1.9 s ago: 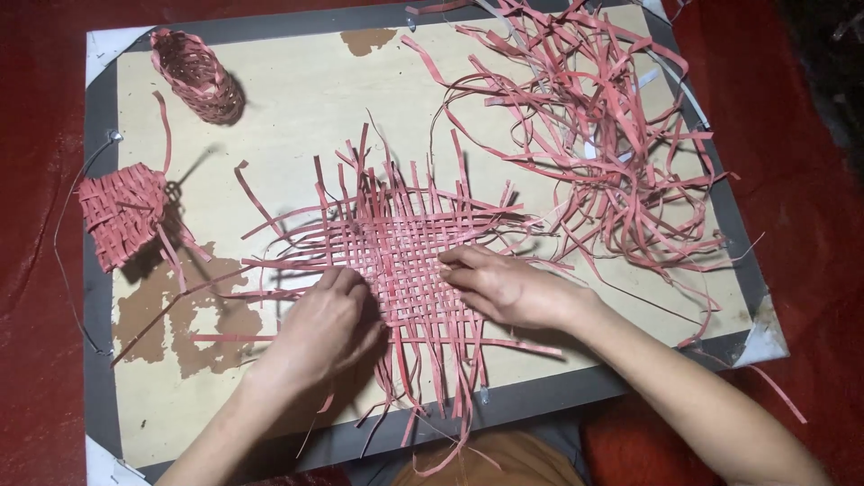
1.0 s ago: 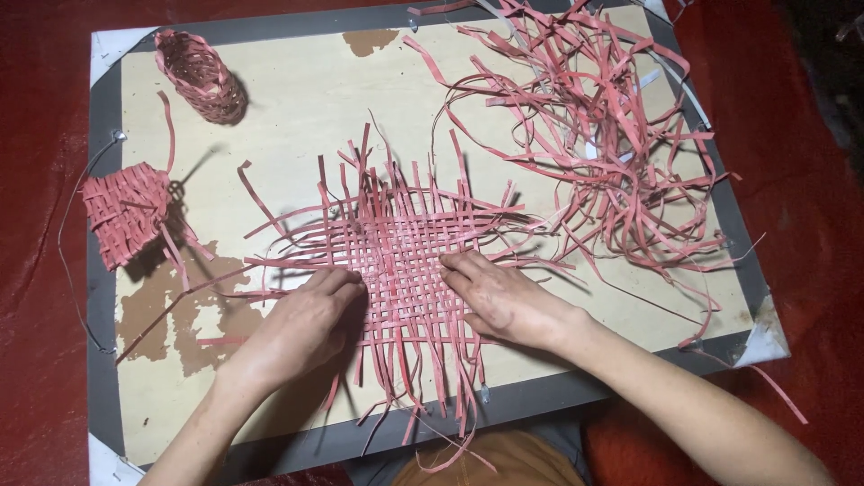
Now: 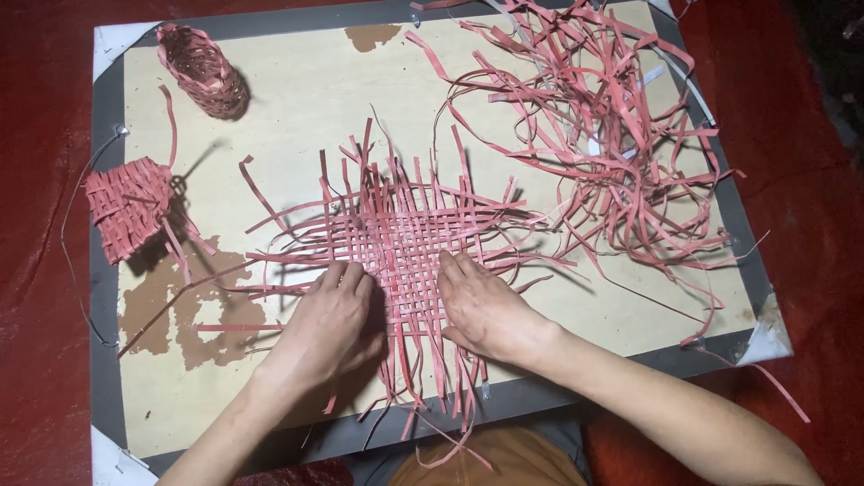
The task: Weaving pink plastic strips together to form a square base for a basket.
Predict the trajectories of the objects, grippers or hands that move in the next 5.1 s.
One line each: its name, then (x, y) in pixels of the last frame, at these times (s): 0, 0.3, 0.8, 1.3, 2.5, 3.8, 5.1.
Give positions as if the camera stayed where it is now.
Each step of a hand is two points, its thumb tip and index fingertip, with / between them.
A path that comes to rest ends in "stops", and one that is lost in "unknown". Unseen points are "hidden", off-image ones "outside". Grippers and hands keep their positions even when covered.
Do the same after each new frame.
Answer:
pink woven square basket base: (406, 267) (406, 267) (405, 267) (404, 267) (406, 266) (408, 266) (402, 289)
left hand: (375, 347)/(359, 296) (377, 345)/(359, 295) (375, 343)/(359, 300) (355, 351)/(361, 291) (345, 343)/(356, 292) (382, 342)/(367, 292) (322, 359)/(331, 319)
right hand: (452, 341)/(446, 279) (452, 336)/(447, 279) (450, 331)/(450, 282) (477, 337)/(445, 275) (483, 330)/(445, 278) (479, 324)/(448, 282) (463, 296)/(439, 262)

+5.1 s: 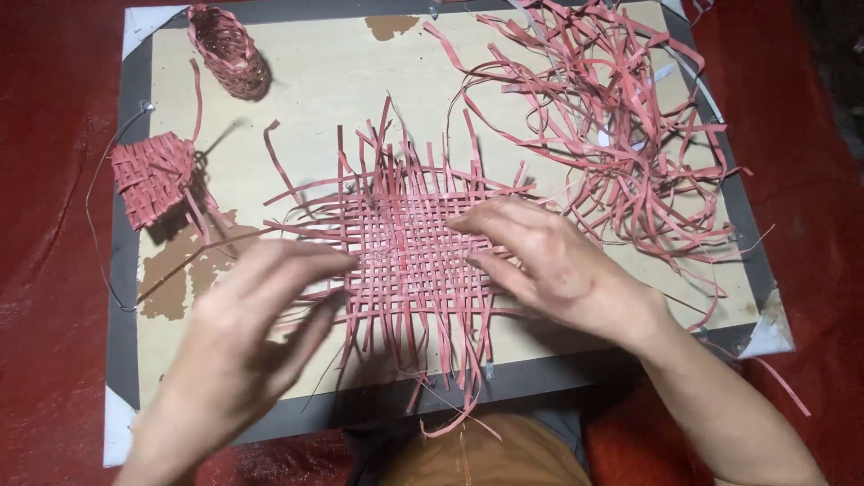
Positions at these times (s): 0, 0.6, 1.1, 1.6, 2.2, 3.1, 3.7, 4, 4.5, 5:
left hand: (340, 303)/(351, 265) (380, 318)/(384, 296) (385, 317)/(390, 297) (375, 318)/(382, 301) (334, 305)/(343, 303) (324, 322)/(359, 270) (364, 281)/(352, 237) (373, 272)/(351, 216) (368, 274)/(364, 226) (373, 265)/(355, 206)
right hand: (474, 259)/(452, 226) (454, 320)/(446, 291) (453, 310)/(444, 286) (458, 311)/(451, 289) (454, 315)/(439, 273) (452, 312)/(438, 271) (463, 304)/(431, 246) stops

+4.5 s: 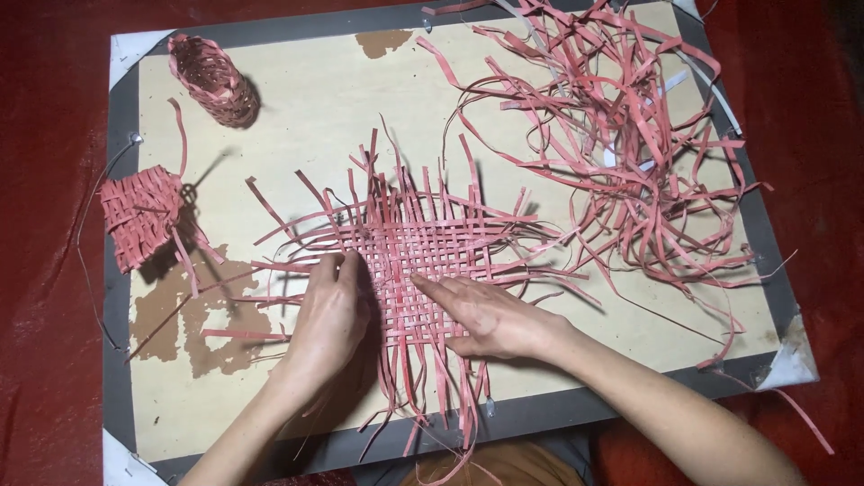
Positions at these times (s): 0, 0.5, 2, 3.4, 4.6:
left hand: (358, 309)/(353, 259) (360, 306)/(340, 244) (361, 315)/(331, 277) (365, 315)/(350, 286) (367, 265)/(356, 210)
right hand: (454, 345)/(419, 281) (453, 346)/(418, 284) (368, 255)/(321, 245) (364, 260)/(338, 243) (417, 235)/(411, 190)

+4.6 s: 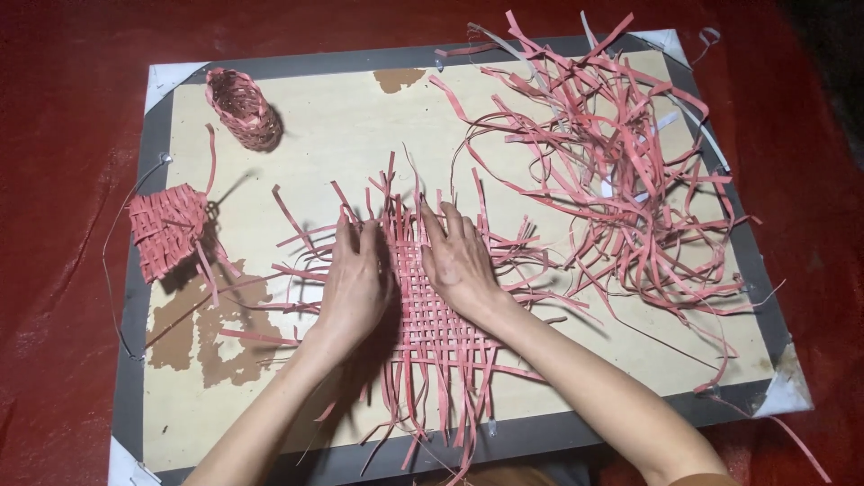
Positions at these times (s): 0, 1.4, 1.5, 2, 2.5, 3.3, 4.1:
left hand: (380, 279)/(372, 227) (377, 278)/(375, 236) (378, 279)/(374, 236) (384, 282)/(377, 231) (386, 285)/(375, 233) (387, 285)/(394, 232) (397, 286)/(376, 239)
right hand: (429, 253)/(424, 210) (435, 258)/(424, 233) (435, 256)/(424, 234) (433, 255)/(425, 239) stops

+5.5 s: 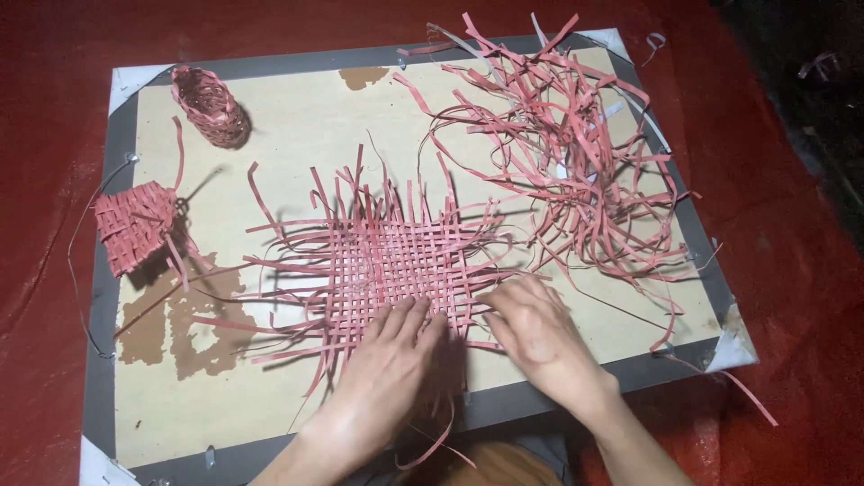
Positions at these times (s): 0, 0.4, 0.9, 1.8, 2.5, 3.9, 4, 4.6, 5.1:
left hand: (410, 359)/(442, 315) (439, 338)/(441, 276) (442, 337)/(436, 274) (442, 327)/(437, 271) (435, 258)/(462, 230) (180, 396)/(167, 333) (202, 375)/(188, 337) (317, 353)/(327, 316) (389, 282)/(406, 277)
right hand: (486, 319)/(486, 307) (473, 312)/(468, 287) (471, 298)/(461, 282) (468, 299)/(461, 267) (470, 306)/(458, 280) (534, 310)/(509, 276) (516, 318)/(495, 292) (480, 323)/(465, 302) (510, 327)/(492, 311)

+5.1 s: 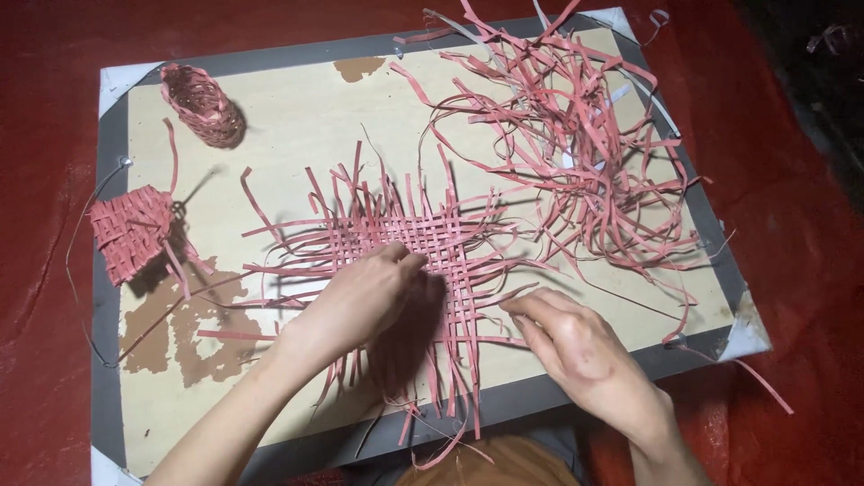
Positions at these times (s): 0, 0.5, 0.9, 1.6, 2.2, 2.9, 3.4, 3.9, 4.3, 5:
left hand: (394, 282)/(411, 275) (414, 340)/(435, 274) (412, 345)/(433, 279) (412, 338)/(434, 277) (364, 336)/(411, 275) (333, 328)/(385, 289) (374, 346)/(386, 287) (371, 340)/(385, 287) (368, 337)/(385, 290) (377, 341)/(380, 298)
right hand: (521, 325)/(501, 309) (479, 357)/(469, 331) (490, 343)/(465, 313) (465, 331)/(464, 317) (465, 330)/(462, 319) (465, 328)/(461, 317) (455, 360)/(441, 325) (438, 332)/(437, 312) (444, 324)/(433, 313) (484, 298)/(476, 291)

